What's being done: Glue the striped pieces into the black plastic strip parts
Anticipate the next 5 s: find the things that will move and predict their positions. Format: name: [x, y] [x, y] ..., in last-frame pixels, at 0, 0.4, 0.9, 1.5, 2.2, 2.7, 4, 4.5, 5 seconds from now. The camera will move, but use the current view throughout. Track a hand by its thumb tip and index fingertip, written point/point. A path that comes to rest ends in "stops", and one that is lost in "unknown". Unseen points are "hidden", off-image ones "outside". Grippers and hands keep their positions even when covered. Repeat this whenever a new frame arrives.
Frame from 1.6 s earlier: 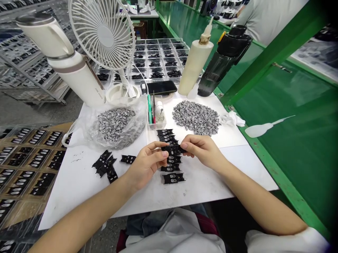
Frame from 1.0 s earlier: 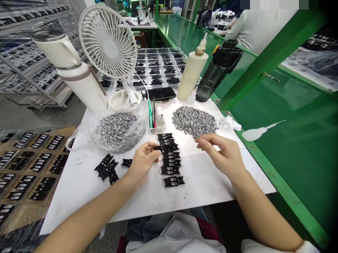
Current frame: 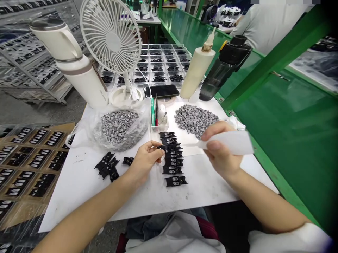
small translucent glue bottle: [239, 141] [208, 153] [205, 155] [205, 156] [207, 155] [268, 130] [257, 134] stops
thin metal pick tool: [165, 117] [165, 117] [165, 117] [165, 117] [165, 117] [165, 117] [179, 104] [187, 143] [185, 143]

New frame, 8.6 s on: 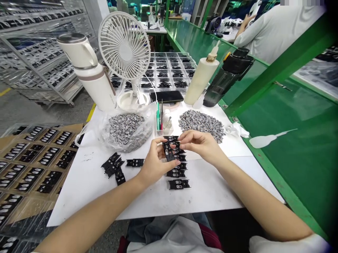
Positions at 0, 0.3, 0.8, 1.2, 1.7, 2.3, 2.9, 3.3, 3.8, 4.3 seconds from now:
black plastic strip part: [168, 151] [169, 152] [170, 151] [171, 153] [171, 154] [173, 154] [181, 174] [185, 164] [181, 155] [177, 153]
small striped oval piece: [173, 146] [173, 150] [175, 146] [175, 153] [173, 154] [174, 155] [184, 175] [188, 165] hidden hidden
left hand: [180, 161]/[167, 142] [180, 163]/[168, 143] [180, 162]/[168, 139] [182, 165]/[171, 140] [181, 166]/[171, 141] [182, 168]/[172, 141] [185, 195]/[192, 163] [177, 171]/[185, 162] [176, 160]/[178, 157] [173, 151]/[173, 153]
right hand: [180, 146]/[183, 145] [178, 150]/[178, 150] [180, 146]/[176, 144] [177, 152]/[176, 151] [176, 154]/[176, 153] [179, 156]/[179, 157] [192, 172]/[182, 165] [196, 165]/[189, 158] [188, 157]/[185, 151] [181, 147]/[184, 149]

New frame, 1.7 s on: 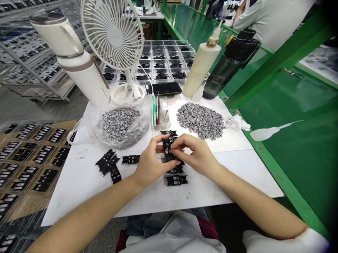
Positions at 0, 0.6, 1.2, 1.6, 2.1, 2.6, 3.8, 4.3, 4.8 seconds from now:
small translucent glue bottle: [262, 134] [262, 134] [262, 134] [262, 134] [262, 134] [262, 134] [276, 130] [218, 151] [210, 152]
black plastic strip part: [168, 150] [170, 150] [179, 171] [183, 161] [179, 151] [174, 149] [173, 150] stops
small striped oval piece: [170, 150] [171, 151] [181, 172] [186, 161] hidden hidden hidden hidden hidden
left hand: [179, 163]/[168, 136] [180, 165]/[169, 136] [183, 193]/[190, 159] [175, 168]/[182, 158] [173, 157]/[175, 153] [170, 147]/[170, 149] [170, 147]/[166, 151] stops
right hand: [174, 150]/[173, 149] [177, 152]/[177, 153] [190, 168]/[179, 161] [195, 161]/[186, 154] [186, 153]/[183, 147] [179, 143]/[182, 144] [250, 139]/[243, 130] [201, 147]/[194, 145] [193, 149]/[188, 149]

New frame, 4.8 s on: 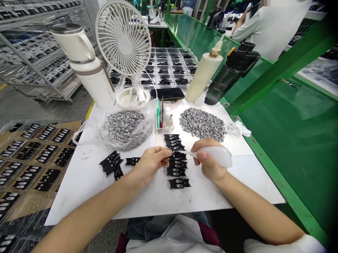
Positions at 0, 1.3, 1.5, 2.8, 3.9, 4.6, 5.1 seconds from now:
small translucent glue bottle: [215, 156] [222, 159] [275, 145] [265, 139] stops
thin metal pick tool: [170, 119] [170, 119] [170, 119] [169, 116] [191, 137] [179, 108] [170, 116]
right hand: [197, 152]/[193, 152] [201, 147]/[194, 146] [222, 137]/[215, 134] [170, 113]/[168, 116] [194, 134]/[192, 134] [181, 106]/[177, 104] [184, 142]/[184, 148]

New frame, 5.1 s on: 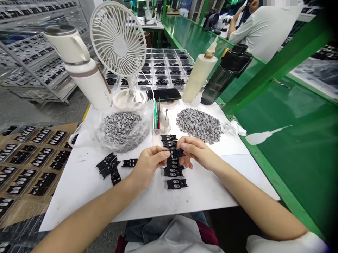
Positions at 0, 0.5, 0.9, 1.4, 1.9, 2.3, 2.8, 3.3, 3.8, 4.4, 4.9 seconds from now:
black plastic strip part: [175, 153] [187, 152] [188, 152] [183, 142] [171, 140] [157, 145] stops
black plastic strip part: [130, 163] [130, 163] [130, 163] [134, 162] [138, 161] [146, 159] [167, 156] [165, 155] [167, 149] [170, 151] [171, 152]
small striped oval piece: hidden [183, 151] [183, 151] [181, 142] [168, 139] [159, 145] stops
small striped oval piece: hidden hidden hidden hidden hidden hidden hidden [194, 128] [176, 147] [174, 148] [173, 153]
left hand: [171, 152]/[170, 155] [178, 163]/[176, 153] [177, 162]/[176, 150] [149, 135]/[154, 133] [142, 161]/[144, 155] [146, 159]/[149, 156] [174, 155]/[171, 144] [172, 160]/[170, 141] [172, 153]/[166, 140] [175, 160]/[170, 139] [172, 162]/[172, 141]
right hand: [180, 143]/[180, 149] [188, 155]/[188, 149] [190, 160]/[186, 148] [186, 145]/[185, 140] [171, 142]/[170, 136] [174, 138]/[171, 133] [187, 131]/[184, 127] [195, 127]/[193, 127] [179, 151]/[177, 148] [179, 149]/[178, 147] [176, 153]/[174, 152]

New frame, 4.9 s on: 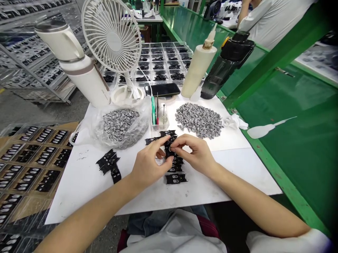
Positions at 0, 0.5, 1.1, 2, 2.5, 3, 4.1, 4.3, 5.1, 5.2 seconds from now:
black plastic strip part: [170, 147] [170, 149] [171, 150] [184, 162] [175, 149] [175, 149] [176, 151] stops
small striped oval piece: [171, 148] [170, 150] [171, 152] [184, 163] hidden hidden hidden hidden hidden hidden
left hand: [170, 157]/[170, 137] [173, 159]/[170, 138] [174, 162]/[171, 141] [172, 170]/[181, 167] [171, 153]/[168, 145] [171, 152]/[167, 145] [172, 153]/[170, 146] [171, 154]/[169, 146] [172, 156]/[166, 150] [172, 156]/[166, 151]
right hand: [174, 148]/[172, 147] [172, 149]/[172, 149] [175, 152]/[175, 154] [190, 164]/[185, 155] [182, 145]/[181, 145] [181, 150]/[176, 144] [183, 153]/[177, 145] stops

